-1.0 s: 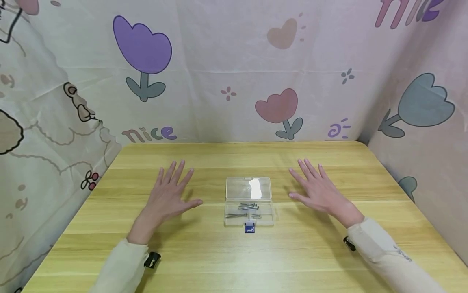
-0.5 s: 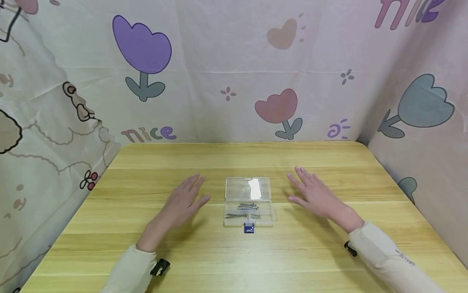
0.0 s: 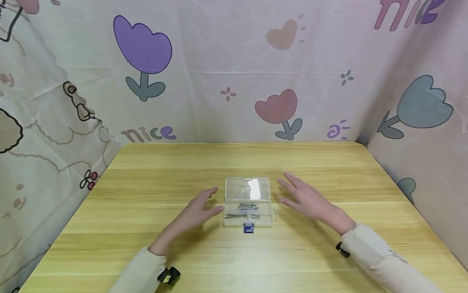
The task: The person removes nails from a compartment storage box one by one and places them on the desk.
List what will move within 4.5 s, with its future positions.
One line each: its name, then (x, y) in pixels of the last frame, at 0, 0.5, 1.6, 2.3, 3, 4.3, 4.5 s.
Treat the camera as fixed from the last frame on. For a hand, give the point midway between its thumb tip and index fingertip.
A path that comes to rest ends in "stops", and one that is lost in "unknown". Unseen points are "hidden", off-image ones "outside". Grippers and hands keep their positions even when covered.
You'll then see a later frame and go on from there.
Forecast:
long silver nail: hidden hidden hidden hidden (249, 206) (259, 190) (264, 187)
left hand: (215, 198) (223, 207) (224, 213) stops
right hand: (276, 191) (259, 199) (248, 208) (251, 210) (251, 210) (257, 192) (261, 189)

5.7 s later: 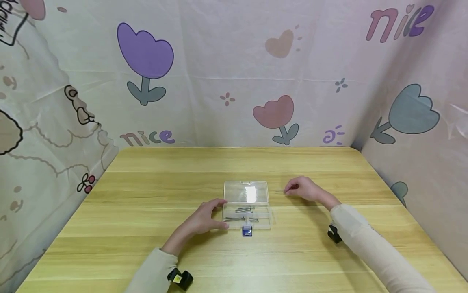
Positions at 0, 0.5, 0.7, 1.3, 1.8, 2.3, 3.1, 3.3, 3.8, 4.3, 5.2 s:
right hand: (282, 194) (282, 194) (282, 194) (282, 194) (282, 193) (282, 192) (282, 189) (280, 187) (266, 196) (254, 206) (247, 213)

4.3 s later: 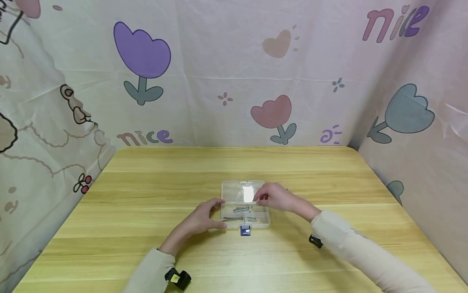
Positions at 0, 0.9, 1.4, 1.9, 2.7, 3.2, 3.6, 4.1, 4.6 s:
long silver nail: hidden hidden hidden (242, 208) (244, 205) (245, 197) (253, 193) (270, 182) (280, 190)
right hand: (252, 205) (245, 212) (243, 213) (241, 213) (241, 209) (244, 201) (252, 195) (270, 185) (280, 191)

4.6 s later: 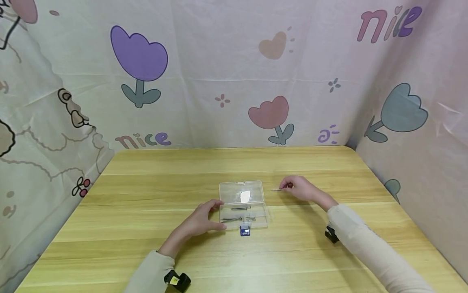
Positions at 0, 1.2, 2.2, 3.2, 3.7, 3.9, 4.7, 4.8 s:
right hand: (278, 191) (280, 197) (279, 197) (268, 195) (251, 204) (247, 207) (242, 214) (242, 214)

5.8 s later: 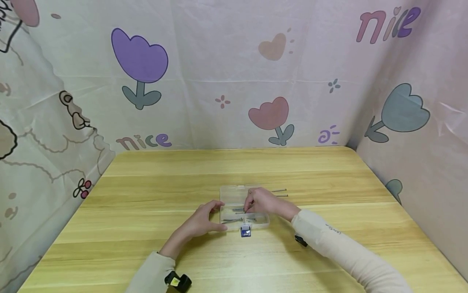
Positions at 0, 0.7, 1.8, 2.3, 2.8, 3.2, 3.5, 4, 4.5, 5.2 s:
long silver nail: (242, 212) (243, 212) (261, 191) (278, 194) (283, 203) (282, 203) (282, 202) (282, 202) (282, 203) hidden
right hand: (241, 216) (240, 215) (257, 194) (275, 197) (280, 204) (280, 205) (280, 205) (279, 205) (280, 205) (275, 202)

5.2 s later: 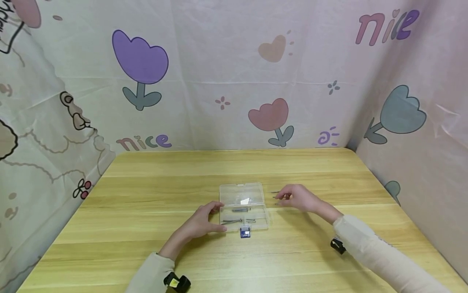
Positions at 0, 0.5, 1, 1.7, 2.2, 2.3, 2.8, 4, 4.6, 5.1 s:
long silver nail: hidden hidden hidden hidden (239, 211) (240, 211) (239, 211) (241, 204) (254, 194) (268, 188)
right hand: (275, 203) (260, 206) (246, 211) (240, 214) (239, 215) (239, 215) (237, 216) (240, 207) (252, 195) (265, 190)

